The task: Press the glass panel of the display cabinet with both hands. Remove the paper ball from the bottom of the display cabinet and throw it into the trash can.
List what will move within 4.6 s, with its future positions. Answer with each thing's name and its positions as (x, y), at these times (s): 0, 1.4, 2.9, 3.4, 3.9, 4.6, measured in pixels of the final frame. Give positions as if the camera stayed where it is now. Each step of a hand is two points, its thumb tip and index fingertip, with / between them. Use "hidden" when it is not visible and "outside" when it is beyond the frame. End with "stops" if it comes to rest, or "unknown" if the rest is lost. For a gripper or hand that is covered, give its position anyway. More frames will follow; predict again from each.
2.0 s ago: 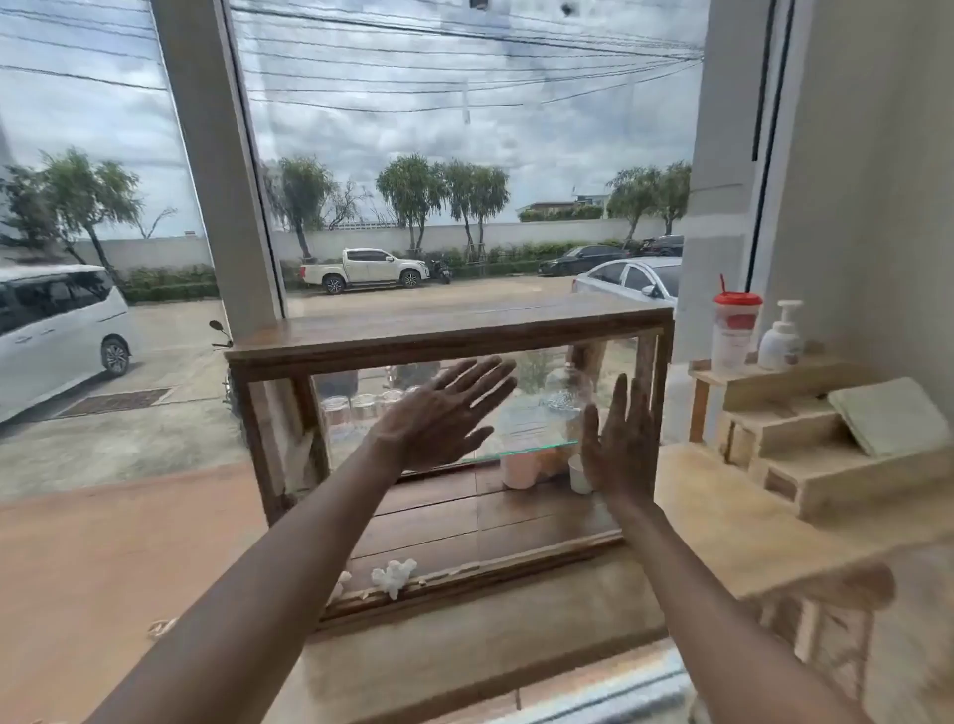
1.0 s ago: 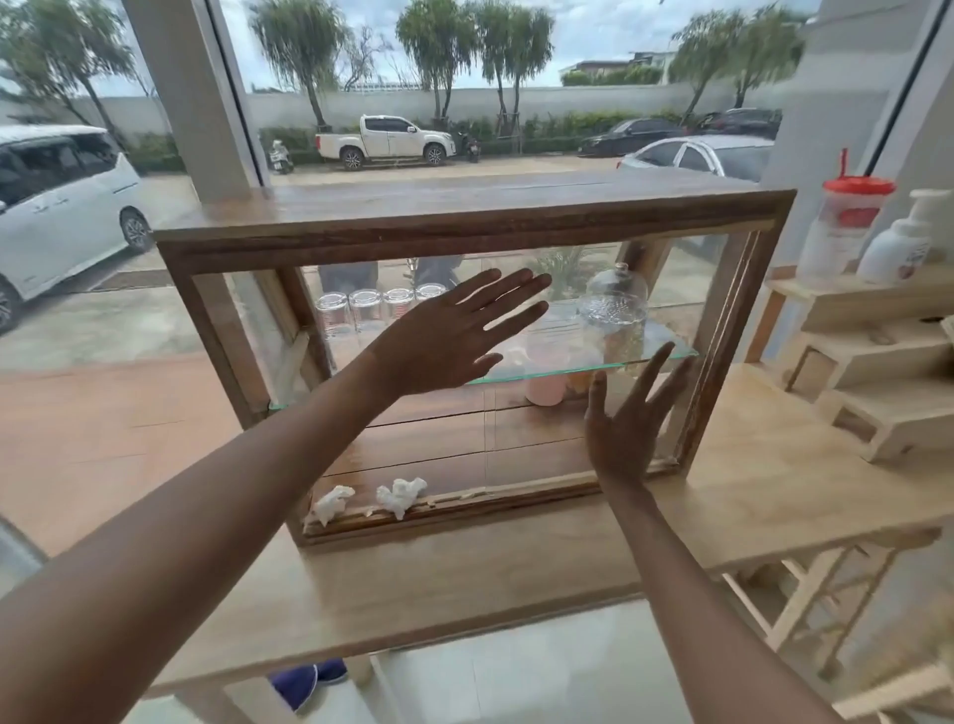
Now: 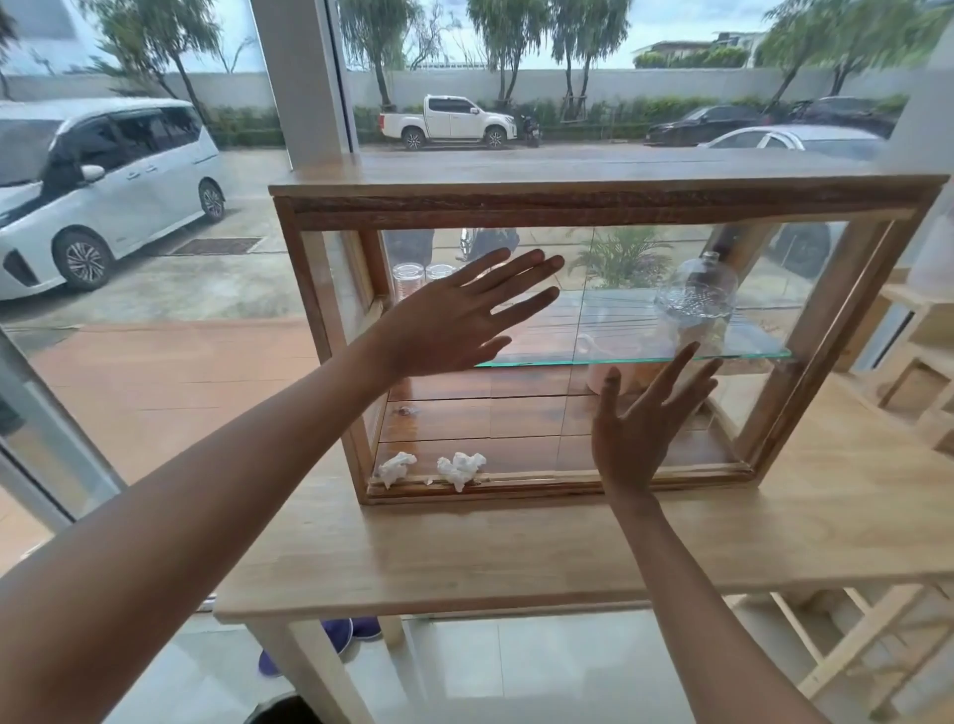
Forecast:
small crumpled white paper ball: (395, 469) (395, 469) (392, 470) (390, 472) (329, 507) outside
left hand: (512, 329)/(551, 279) (413, 402)/(431, 357) (360, 504)/(390, 451) (366, 506)/(391, 471) (326, 528)/(332, 502) outside
right hand: (616, 366)/(690, 348) (594, 413)/(631, 377) (423, 483)/(425, 480) (425, 484)/(428, 477) (400, 499)/(400, 499) (119, 703)/(115, 699)

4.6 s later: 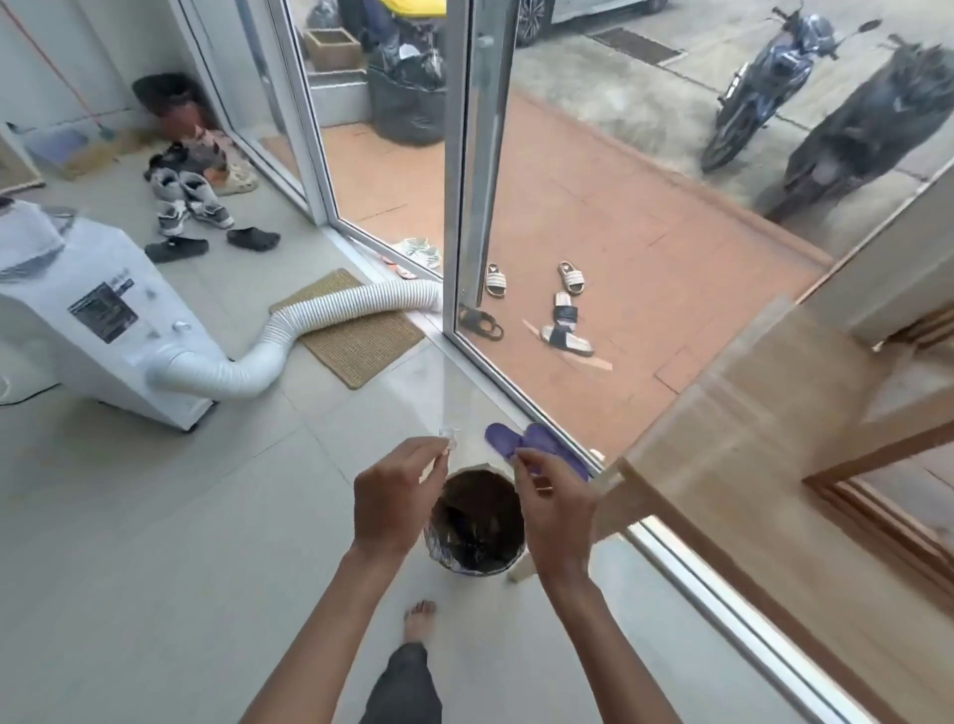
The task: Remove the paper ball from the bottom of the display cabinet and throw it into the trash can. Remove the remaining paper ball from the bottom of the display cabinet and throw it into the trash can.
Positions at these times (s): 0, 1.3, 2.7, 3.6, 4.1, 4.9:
small crumpled white paper ball: (447, 440) (457, 543) stops
larger crumpled white paper ball: (541, 430) (541, 430) (541, 430) (951, 548) (935, 534) (943, 537)
left hand: (444, 457)/(449, 447) (442, 502)/(443, 498) (881, 548)/(888, 494) outside (953, 549)/outside (931, 554)/outside
right hand: (520, 460)/(520, 455) (500, 501)/(498, 498) outside outside outside outside

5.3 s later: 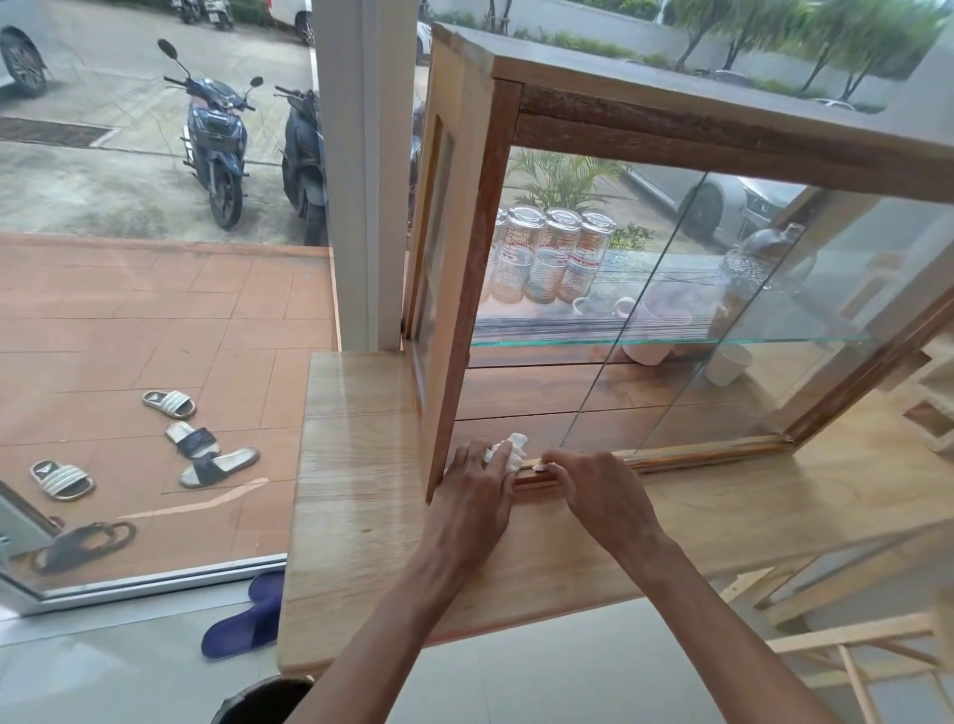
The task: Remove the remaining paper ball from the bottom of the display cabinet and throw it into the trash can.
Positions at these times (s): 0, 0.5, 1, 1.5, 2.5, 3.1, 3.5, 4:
larger crumpled white paper ball: (510, 451) (512, 451) (510, 451) (501, 450) outside outside outside outside
left hand: (512, 473)/(507, 442) (512, 473)/(506, 443) (511, 472)/(507, 441) (503, 479)/(506, 449) outside outside outside outside
right hand: (548, 462)/(553, 470) (543, 461)/(541, 466) (538, 462)/(541, 464) (542, 470)/(543, 470) outside outside outside outside

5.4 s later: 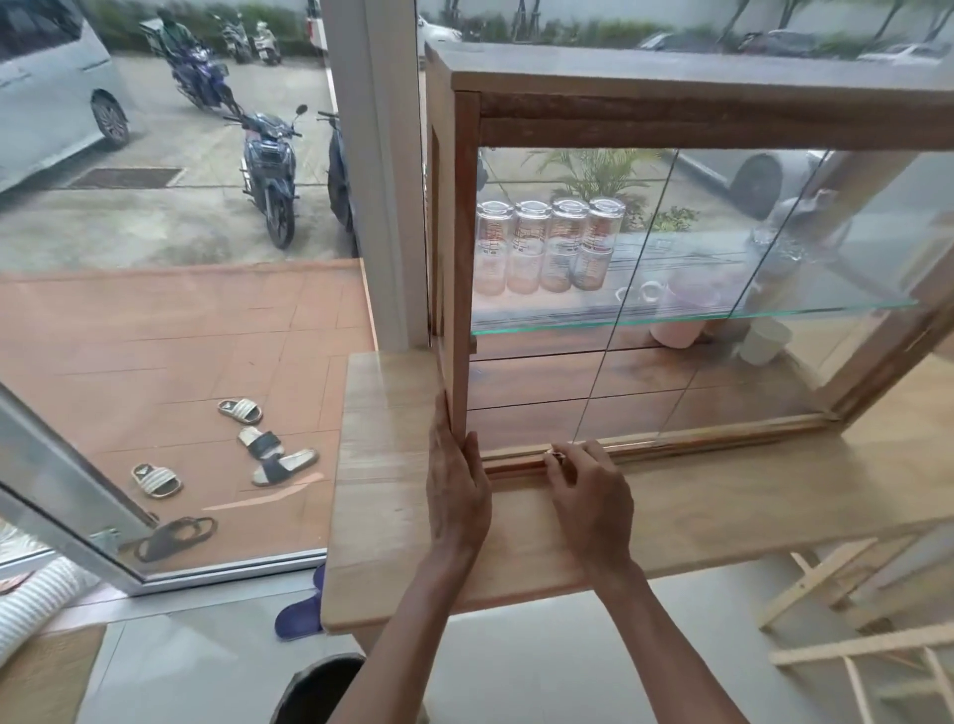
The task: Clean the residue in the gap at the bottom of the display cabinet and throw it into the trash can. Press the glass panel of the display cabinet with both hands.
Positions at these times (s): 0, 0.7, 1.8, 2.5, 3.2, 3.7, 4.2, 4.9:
left hand: (469, 433)/(439, 392) (468, 432)/(438, 390) outside/(138, 707) outside outside outside (430, 571)/(403, 505) (614, 405)/(662, 348)
right hand: (550, 456)/(554, 448) (550, 450)/(551, 459) (343, 617)/(347, 615) outside (277, 717)/(284, 704) outside/(243, 714) (555, 512)/(550, 456) (713, 403)/(751, 367)

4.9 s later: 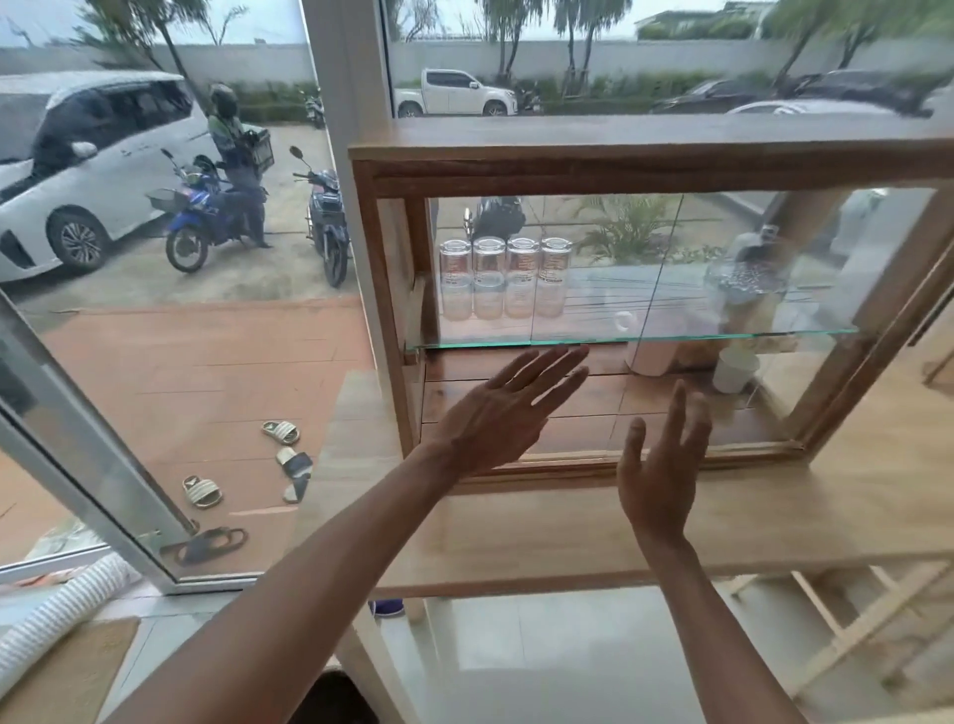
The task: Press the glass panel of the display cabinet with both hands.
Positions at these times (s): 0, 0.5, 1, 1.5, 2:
left hand: (541, 414)/(578, 362) (584, 383)/(618, 318) (537, 393)/(566, 323) (477, 401)/(503, 334) (439, 395)/(469, 334)
right hand: (644, 419)/(682, 387) (650, 405)/(723, 377) (594, 410)/(670, 383) (543, 419)/(623, 384) (521, 432)/(595, 385)

